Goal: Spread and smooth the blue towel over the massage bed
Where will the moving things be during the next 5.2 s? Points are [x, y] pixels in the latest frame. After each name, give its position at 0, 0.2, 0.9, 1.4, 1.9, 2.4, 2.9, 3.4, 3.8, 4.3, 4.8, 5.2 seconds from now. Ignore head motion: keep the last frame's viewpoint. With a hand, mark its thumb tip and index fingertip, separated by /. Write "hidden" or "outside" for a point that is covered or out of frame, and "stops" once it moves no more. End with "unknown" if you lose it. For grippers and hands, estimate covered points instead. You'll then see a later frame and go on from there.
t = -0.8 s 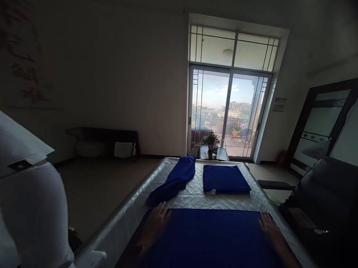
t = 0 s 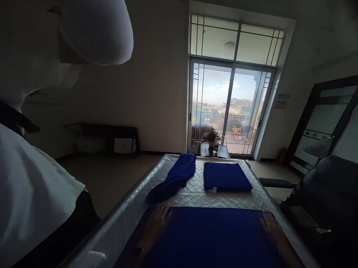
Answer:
left hand: [171, 213]/[171, 205] [174, 213]/[174, 205] [194, 220]/[194, 209] [155, 214]/[151, 206] [168, 211]/[165, 202] [214, 221]/[213, 211] [168, 218]/[169, 208] [191, 217]/[190, 208] [204, 223]/[204, 212] [172, 224]/[172, 212] [208, 218]/[207, 209] [179, 219]/[180, 209]
right hand: [264, 219]/[264, 211] [261, 220]/[259, 211] [225, 222]/[226, 210] [265, 227]/[261, 219] unknown

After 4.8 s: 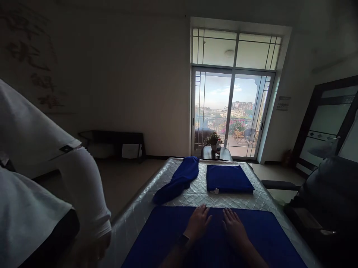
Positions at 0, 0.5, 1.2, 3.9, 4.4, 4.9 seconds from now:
white remote control: [108, 249] [108, 249] [108, 249] hidden [98, 262] outside
left hand: [210, 217]/[209, 208] [184, 217]/[184, 208] [175, 212]/[172, 204] unknown
right hand: [224, 222]/[224, 211] [243, 222]/[244, 212] [254, 218]/[253, 209] unknown

